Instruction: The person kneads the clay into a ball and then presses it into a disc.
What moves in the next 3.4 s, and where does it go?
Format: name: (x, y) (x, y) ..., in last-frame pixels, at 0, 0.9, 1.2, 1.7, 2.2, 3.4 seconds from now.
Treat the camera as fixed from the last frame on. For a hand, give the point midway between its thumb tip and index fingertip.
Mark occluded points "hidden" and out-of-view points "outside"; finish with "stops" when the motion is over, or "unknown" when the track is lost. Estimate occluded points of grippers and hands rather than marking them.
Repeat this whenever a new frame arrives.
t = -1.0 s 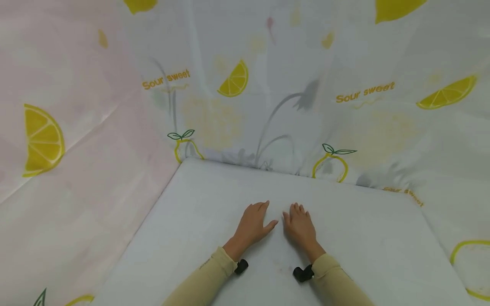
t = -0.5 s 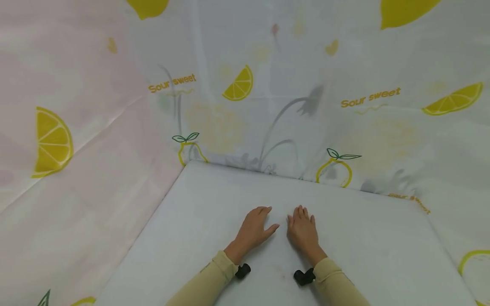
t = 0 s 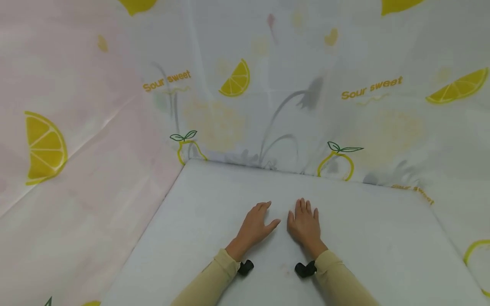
left hand: (271, 212) (261, 209) (255, 207) (247, 204) unknown

